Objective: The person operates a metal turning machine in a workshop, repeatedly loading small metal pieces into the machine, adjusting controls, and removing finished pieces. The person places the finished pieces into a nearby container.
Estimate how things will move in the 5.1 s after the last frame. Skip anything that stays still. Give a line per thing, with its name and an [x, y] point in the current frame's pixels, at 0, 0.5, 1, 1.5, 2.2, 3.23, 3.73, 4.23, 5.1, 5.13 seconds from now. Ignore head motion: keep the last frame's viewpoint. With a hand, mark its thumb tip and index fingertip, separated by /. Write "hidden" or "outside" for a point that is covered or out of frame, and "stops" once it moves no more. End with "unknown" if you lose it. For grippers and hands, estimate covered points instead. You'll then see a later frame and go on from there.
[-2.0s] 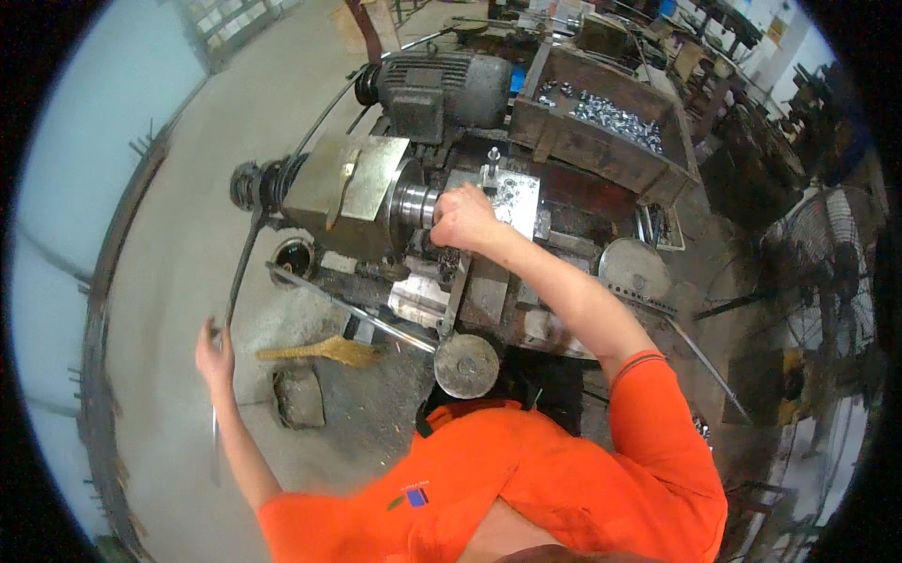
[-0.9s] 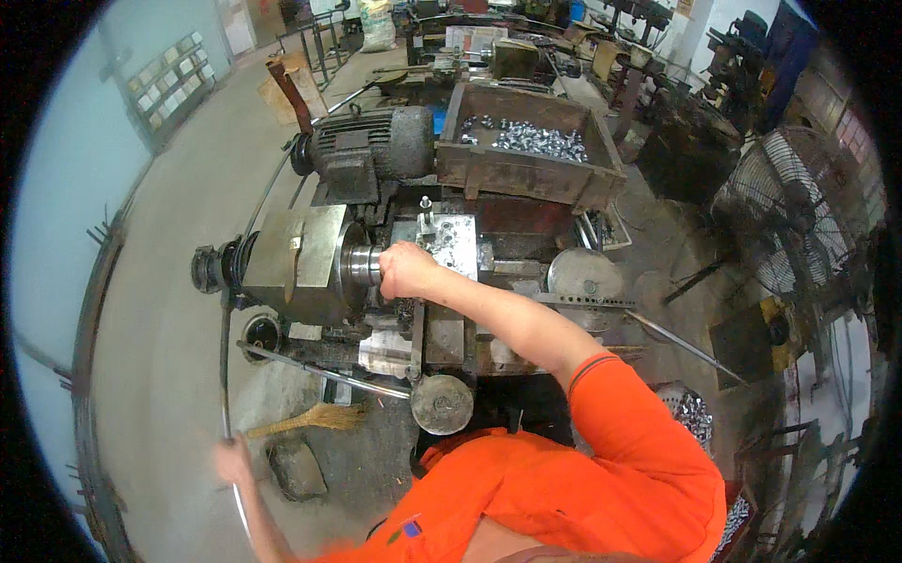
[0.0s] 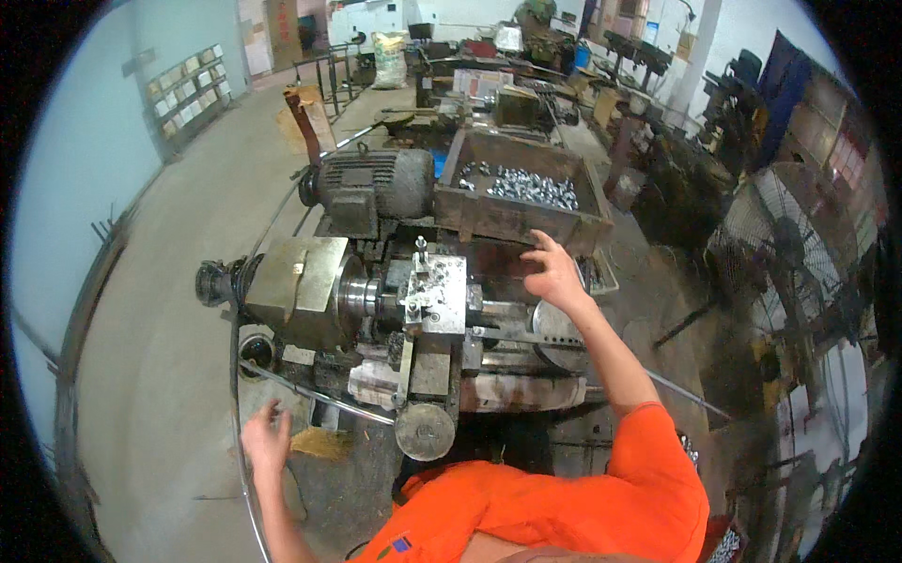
long curved steel clamping lever: [235, 415] [235, 415] [235, 415] [235, 415] [235, 415] [187, 410] [202, 423] stops
steel feed lever on large disc: [679, 390] [679, 390] [679, 390] [679, 390] [679, 390] [679, 390] [679, 390] [658, 385] [600, 427] [601, 426]
left hand: [284, 413]/[272, 404] [337, 367]/[333, 361] [334, 371]/[329, 365] [344, 376]/[341, 370] [224, 421]/[218, 413] [181, 439]/[175, 436] [327, 430]/[316, 418] [277, 412]/[272, 409] [278, 370]/[279, 378] [277, 371]/[279, 379]
right hand: [535, 280]/[528, 257] [666, 430]/[669, 418] [610, 485]/[615, 483] [628, 466]/[627, 466] [408, 314]/[405, 307] [390, 302]/[394, 296] [593, 356]/[592, 349] [661, 400]/[669, 392] [600, 468]/[603, 466] [601, 467]/[605, 464]

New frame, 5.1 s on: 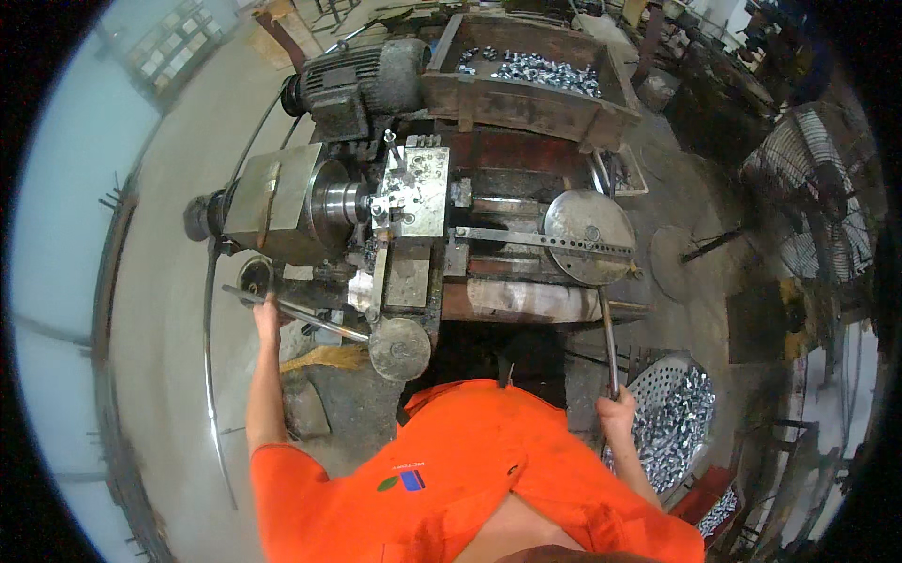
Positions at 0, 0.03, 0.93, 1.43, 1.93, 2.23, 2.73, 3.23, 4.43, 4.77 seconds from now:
long curved steel clamping lever: [207, 363] [207, 363] [207, 363] [207, 363] [207, 363] [198, 344] [229, 344] stops
steel feed lever on large disc: [610, 352] [612, 350] [700, 310] stops
small shiny metal piece: [375, 204] [375, 204] [375, 204] [375, 204] [366, 202] [387, 178] [428, 136] [474, 95] hidden hidden
left hand: [271, 291]/[275, 298] [271, 292]/[275, 299] [324, 325]/[312, 330] [325, 339]/[311, 332] [199, 356]/[190, 353] [204, 357]/[199, 365] [246, 364]/[236, 372] [246, 362]/[235, 368] [325, 284]/[325, 272] [328, 287]/[325, 279]
right hand: [607, 398]/[611, 397] [608, 398]/[613, 395] [602, 352]/[608, 335] [582, 284]/[581, 265] [364, 216]/[370, 206] [364, 225]/[365, 213] [363, 224]/[365, 216] [472, 114]/[478, 105] [656, 414]/[658, 415] [652, 413]/[659, 409]

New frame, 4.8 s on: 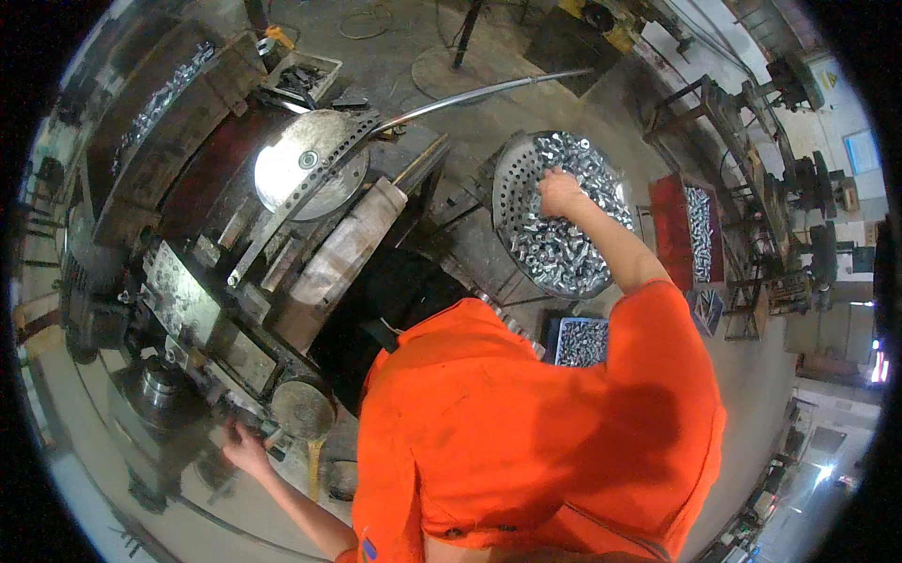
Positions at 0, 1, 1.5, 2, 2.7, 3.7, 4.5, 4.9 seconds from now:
long curved steel clamping lever: [245, 532] [245, 532] [245, 532] [245, 532] [245, 532] [245, 532] [267, 556] [263, 551]
small shiny metal piece: hidden hidden hidden hidden [307, 264] [174, 349] stops
left hand: [235, 421]/[228, 417] [236, 418]/[234, 415] [236, 415]/[231, 411] [245, 412]/[241, 409] [235, 335]/[252, 327] [226, 519]/[215, 514] outside [252, 506]/[245, 509]
right hand: [548, 205]/[550, 194] [536, 200]/[540, 192] [535, 219]/[537, 213] [526, 212]/[533, 204] [338, 274]/[313, 275] [183, 347]/[180, 337] [165, 357]/[168, 338] [197, 320]/[187, 318]

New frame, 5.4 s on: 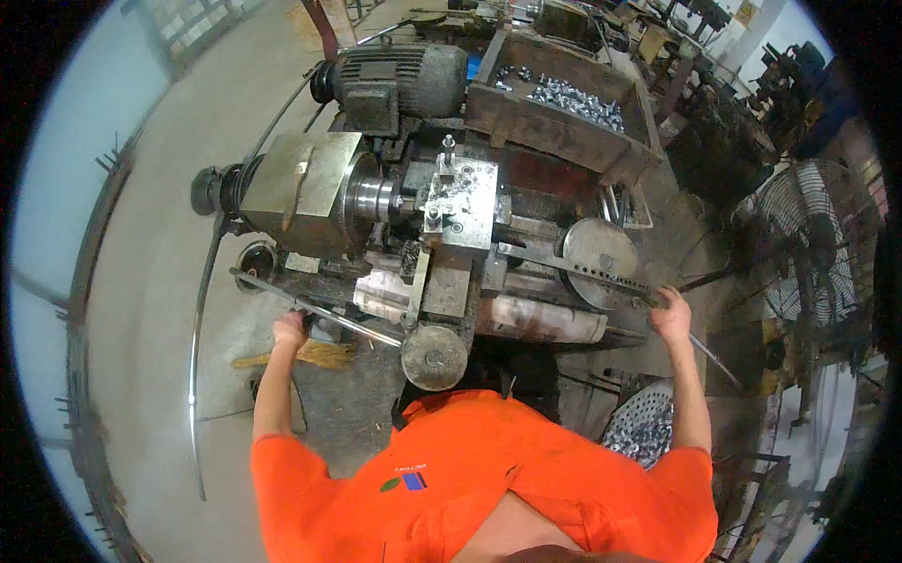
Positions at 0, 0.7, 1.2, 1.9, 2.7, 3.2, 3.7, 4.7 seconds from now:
long curved steel clamping lever: [194, 335] [194, 335] [194, 335] [194, 335] [194, 335] [194, 335] [228, 346] [235, 327]
steel feed lever on large disc: [700, 343] [619, 374] [613, 372] [692, 335] stops
left hand: [304, 327]/[302, 318] [276, 278]/[272, 275] [274, 278]/[277, 284] [264, 296]/[275, 303] [318, 330]/[306, 331] [190, 325]/[186, 321] [241, 362]/[231, 379] [358, 293]/[353, 289]
right hand: [655, 309]/[660, 289] [614, 409]/[616, 411] [600, 412]/[605, 411] [643, 342]/[672, 317] [602, 333]/[603, 317] [408, 224]/[411, 213] [402, 228]/[404, 216] [692, 360]/[694, 351]

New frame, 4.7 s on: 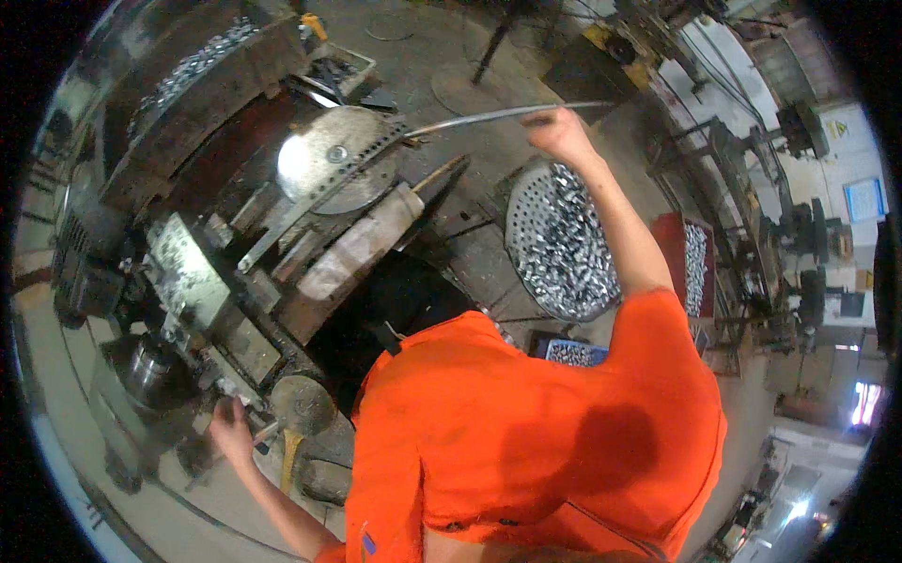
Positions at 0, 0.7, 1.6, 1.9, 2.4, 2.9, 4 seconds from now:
long curved steel clamping lever: [218, 524] [218, 524] [218, 524] [218, 524] [246, 529] [231, 545] [238, 545]
small shiny metal piece: hidden hidden [417, 147] [173, 292] [170, 289] [168, 287] [176, 313]
left hand: [236, 400]/[233, 400] [226, 401]/[219, 399] [233, 398]/[226, 393] [217, 508]/[207, 506] [275, 527]/[272, 534] [248, 562]/outside [230, 456]/[227, 456]
right hand: [531, 136]/[526, 124] [540, 212]/[549, 202] [430, 165]/[415, 165] [198, 320]/[178, 318] [169, 336]/[170, 323] [165, 332]/[166, 314] [519, 122]/[519, 108]

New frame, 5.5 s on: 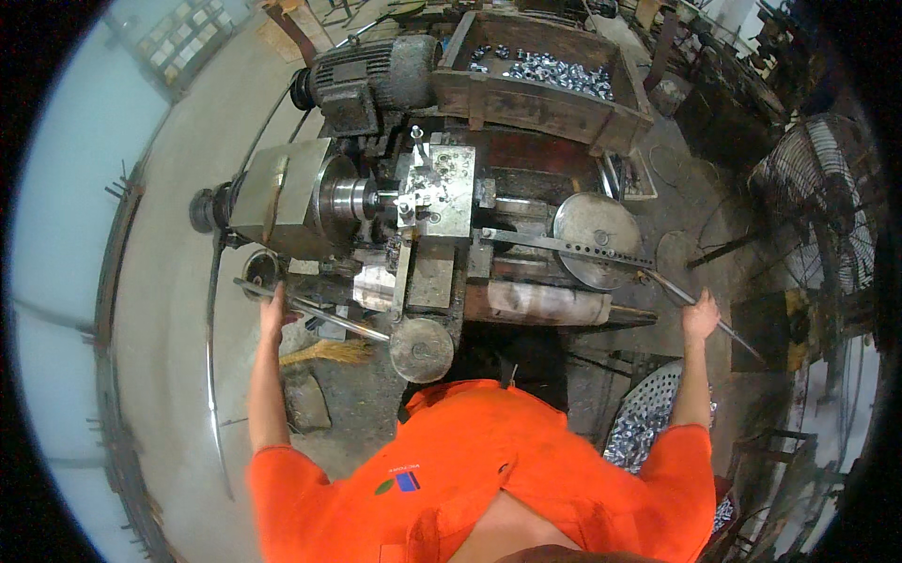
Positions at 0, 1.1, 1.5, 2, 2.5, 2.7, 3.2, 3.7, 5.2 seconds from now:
long curved steel clamping lever: [210, 355] [210, 355] [210, 347] [202, 347] [234, 337] [235, 342] hidden hidden [239, 331]
small shiny metal piece: [386, 198] [386, 198] [387, 196] [409, 170] [433, 144] [442, 133] hidden hidden hidden
left hand: [275, 286]/[283, 294] [304, 331]/[298, 326] [207, 352]/[198, 352] [208, 356]/[203, 369] [249, 368]/[241, 376] [249, 369]/[237, 376] [276, 321]/[266, 311] [335, 280]/[326, 283] [451, 308]/[439, 319]
right hand: [686, 311]/[704, 291] [565, 246]/[558, 230] [382, 218]/[382, 204] [379, 219]/[386, 207] [380, 216]/[385, 204] [439, 150]/[446, 142] [500, 260]/[490, 236] [672, 381]/[679, 380] [464, 349]/[453, 335]

